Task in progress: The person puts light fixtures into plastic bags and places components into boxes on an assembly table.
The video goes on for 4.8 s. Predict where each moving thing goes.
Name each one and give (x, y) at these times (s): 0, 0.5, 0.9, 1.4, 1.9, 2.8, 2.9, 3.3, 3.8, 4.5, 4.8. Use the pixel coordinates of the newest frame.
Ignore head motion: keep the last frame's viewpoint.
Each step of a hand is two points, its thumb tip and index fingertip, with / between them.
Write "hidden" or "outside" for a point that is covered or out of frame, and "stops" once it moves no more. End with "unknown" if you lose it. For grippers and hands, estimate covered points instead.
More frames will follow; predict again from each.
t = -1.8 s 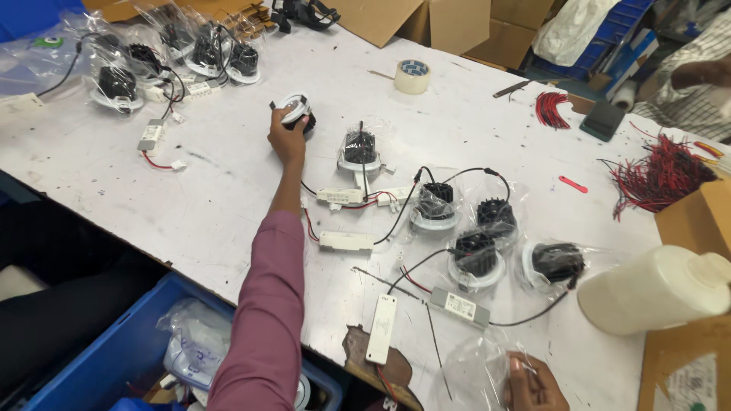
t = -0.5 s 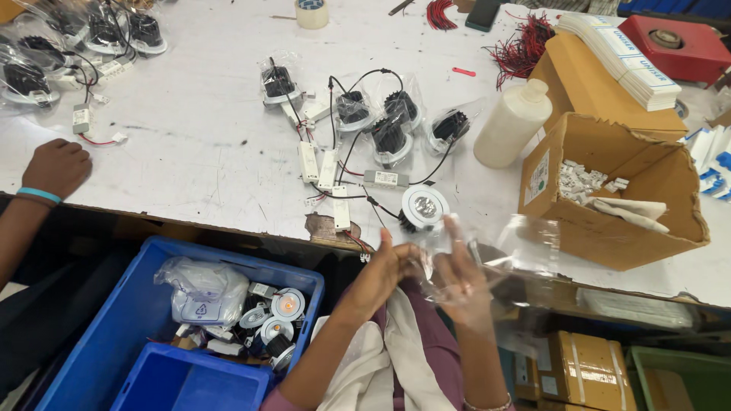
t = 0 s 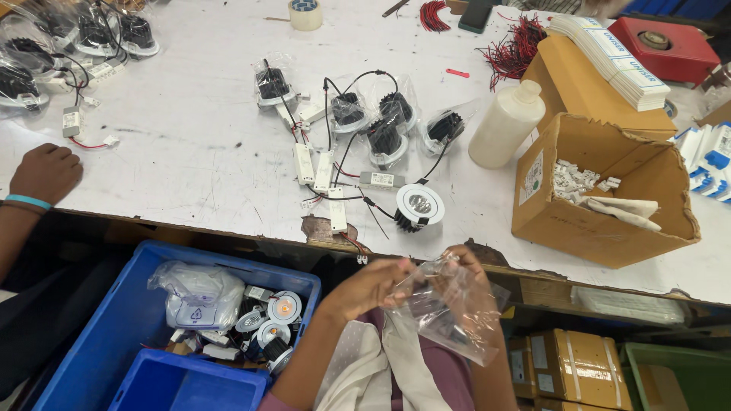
white and black downlight with driver: (418, 207) (422, 208) (415, 204) (414, 207) (412, 205) (414, 206) (418, 204) (417, 203) (435, 199) (424, 215) (428, 213)
clear plastic bag: (448, 306) (455, 209) (439, 185) (430, 190) (421, 191) (424, 204) (425, 202) (419, 211) (434, 194) (427, 211) (432, 210)
left hand: (405, 264)/(416, 279) (416, 191)/(414, 189) (415, 174)/(407, 175) (416, 174)/(408, 180) (410, 176)/(407, 182) (394, 196)/(392, 191) (395, 205)/(396, 194) (397, 234)/(391, 201) (430, 222)/(421, 206) (425, 194)/(412, 196) (424, 206)/(420, 199)
right hand: (451, 268)/(446, 258) (451, 207)/(455, 198) (446, 195)/(443, 192) (437, 190)/(436, 189) (431, 183)/(428, 186) (423, 216)/(431, 205) (429, 215)/(438, 201) (434, 239)/(447, 201) (439, 218)/(452, 205) (438, 201)/(448, 201) (420, 221)/(449, 187)

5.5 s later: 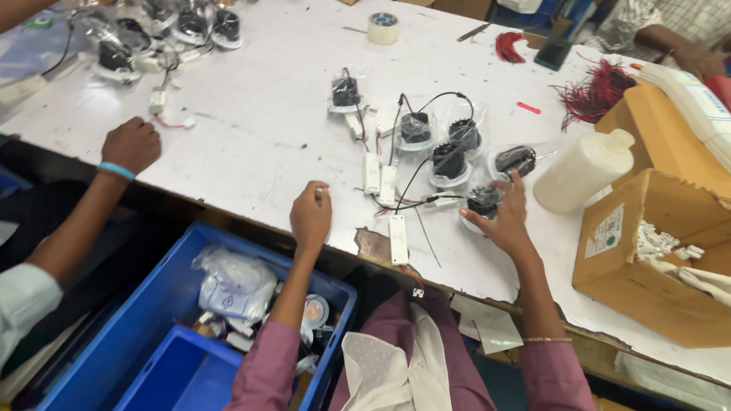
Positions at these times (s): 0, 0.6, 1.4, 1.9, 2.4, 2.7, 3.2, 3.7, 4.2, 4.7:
white and black downlight with driver: (483, 205) (467, 187) (369, 139) (289, 116) (293, 110) (296, 91) (296, 90) (296, 90) (279, 77) (256, 75)
clear plastic bag: (483, 204) (467, 187) (370, 140) (289, 118) (293, 110) (296, 90) (296, 90) (296, 90) (279, 77) (256, 75)
bagged downlight with driver: (344, 94) (344, 94) (344, 94) (251, 47) (244, 44) (244, 44) (244, 44) (244, 44) (244, 44) (212, 21)
bagged downlight with driver: (415, 130) (415, 130) (340, 83) (284, 59) (279, 63) (279, 63) (279, 63) (279, 63) (271, 41) (232, 38)
bagged downlight with driver: (464, 136) (464, 136) (372, 80) (323, 77) (318, 68) (318, 68) (318, 68) (318, 68) (300, 46) (263, 40)
bagged downlight with driver: (449, 164) (439, 151) (345, 107) (262, 82) (255, 83) (255, 83) (255, 83) (255, 83) (255, 83) (226, 64)
bagged downlight with driver: (514, 162) (514, 162) (405, 97) (347, 59) (349, 62) (349, 62) (349, 62) (349, 62) (325, 30) (277, 14)
left hand: (327, 190)/(326, 188) (327, 186)/(327, 184) (352, 190)/(329, 149) (327, 184)/(321, 158) (310, 183)/(305, 165) (303, 181)/(294, 170) (325, 187)/(313, 166) (353, 113)/(360, 78) (336, 68)/(337, 43) (281, 70)/(295, 45)
right hand: (461, 214)/(493, 182) (449, 163)/(461, 127) (349, 111)/(359, 93) (266, 80)/(277, 67) (301, 139)/(325, 94) (303, 117)/(310, 112) (390, 226)/(391, 203) (506, 251)/(525, 234) (511, 250)/(530, 240) (513, 250)/(532, 241)

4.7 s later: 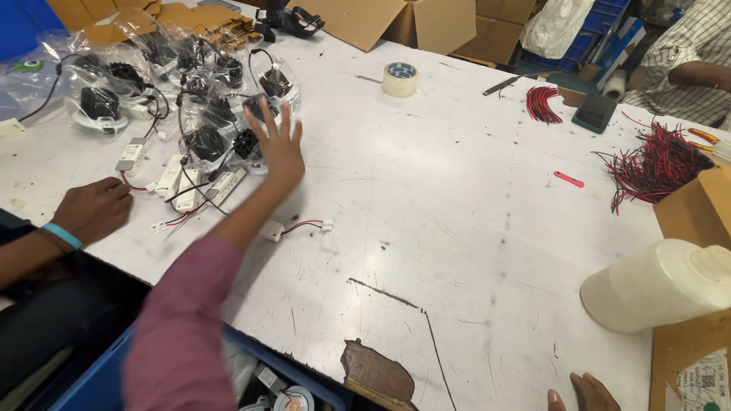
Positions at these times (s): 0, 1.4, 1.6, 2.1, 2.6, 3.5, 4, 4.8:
white and black downlight with driver: (248, 146) hidden hidden hidden hidden hidden hidden (258, 159)
clear plastic bag: (248, 146) hidden hidden hidden hidden hidden hidden (258, 159)
bagged downlight with driver: (207, 144) hidden hidden hidden hidden hidden hidden (197, 191)
white and black downlight with driver: hidden hidden hidden hidden hidden outside outside (537, 294)
left hand: (276, 145)/(295, 117) outside outside outside outside outside outside (531, 273)/(512, 276)
right hand: (553, 387)/(578, 374) outside outside outside outside outside outside outside

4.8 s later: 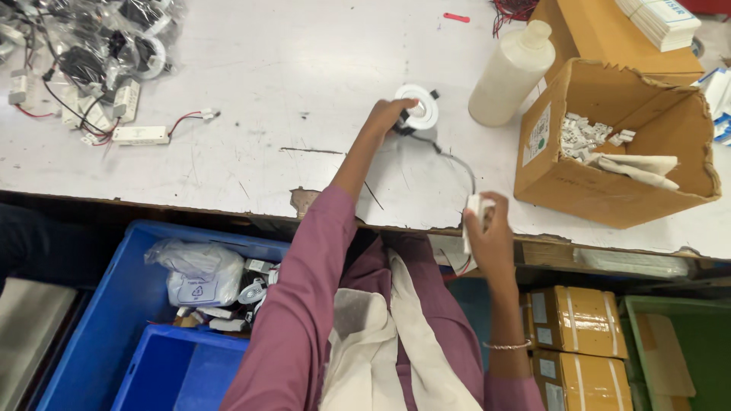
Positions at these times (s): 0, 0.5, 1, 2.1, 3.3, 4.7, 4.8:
white and black downlight with grey driver: hidden hidden hidden (205, 286) (221, 317) (215, 386) (210, 393)
left hand: (415, 101)/(408, 115) (398, 94)/(394, 103) (245, 301)/(243, 297) (196, 289)/(199, 279) (200, 313)/(226, 302) (196, 377)/(228, 362) (191, 384)/(224, 371)
right hand: (468, 211)/(483, 195) (455, 180)/(469, 169) (510, 206)/(501, 207) (494, 206)/(489, 209) (342, 271)/(337, 268) (255, 284)/(257, 273) (267, 301)/(255, 282)

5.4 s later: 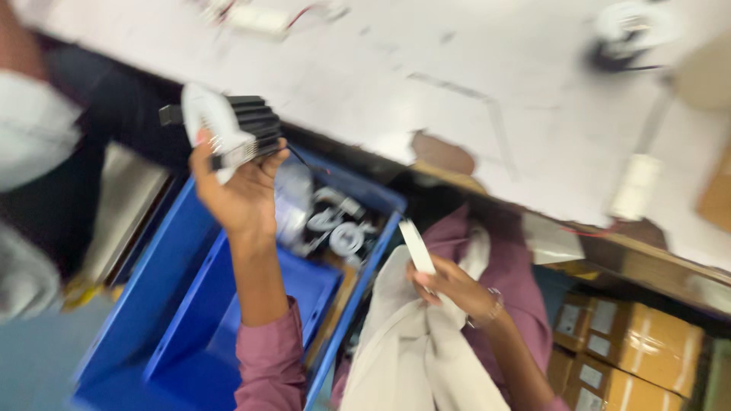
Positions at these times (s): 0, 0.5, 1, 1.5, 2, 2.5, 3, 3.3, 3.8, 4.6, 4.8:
white and black downlight with grey driver: (232, 129) (600, 40) (609, 72) hidden hidden hidden hidden hidden hidden outside outside
white and black downlight with driver: hidden hidden hidden hidden hidden (305, 207) (313, 210) (319, 220) (313, 204) outside outside
left hand: (200, 141)/(237, 115) (576, 25)/(548, 40) (443, 151)/(446, 165) (336, 233)/(332, 199) (337, 228)/(326, 201) (313, 218)/(288, 199) (317, 222)/(316, 201) (327, 223)/(304, 210) (303, 211)/(309, 182) outside outside/(499, 5)
right hand: (417, 276)/(413, 280) (582, 259)/(560, 258) (566, 224)/(604, 194) (604, 266)/(654, 231) (668, 286)/(682, 262) (653, 281)/(646, 261) (628, 266)/(622, 252) (617, 268)/(608, 255) (501, 263)/(506, 235) (514, 276)/(497, 245) (562, 248)/(540, 222)

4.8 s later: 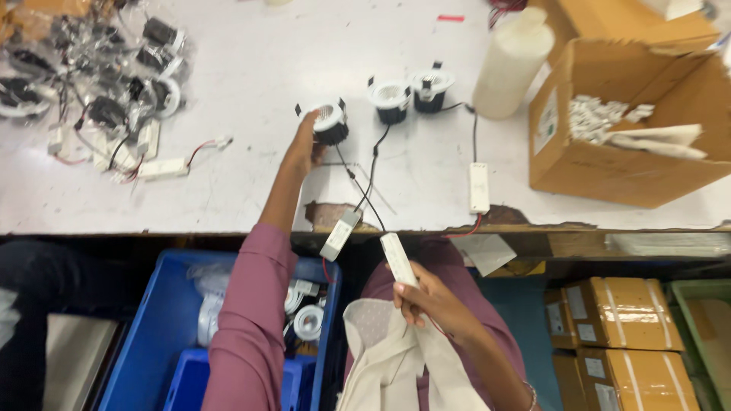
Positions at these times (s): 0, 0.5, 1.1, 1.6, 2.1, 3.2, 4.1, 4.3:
left hand: (315, 110)/(325, 132) (328, 212)/(308, 204) (407, 254)/(415, 239) (366, 191)/(338, 170) (372, 190)/(370, 183) (391, 210)/(392, 197) (388, 212)/(390, 201) (384, 211)/(388, 202)
right hand: (399, 284)/(389, 270) (383, 241)/(383, 231) (399, 210)/(411, 190) (565, 117)/(555, 95) (566, 126)/(562, 109) (581, 119)/(576, 108) (590, 124)/(581, 104) (606, 108)/(602, 88)

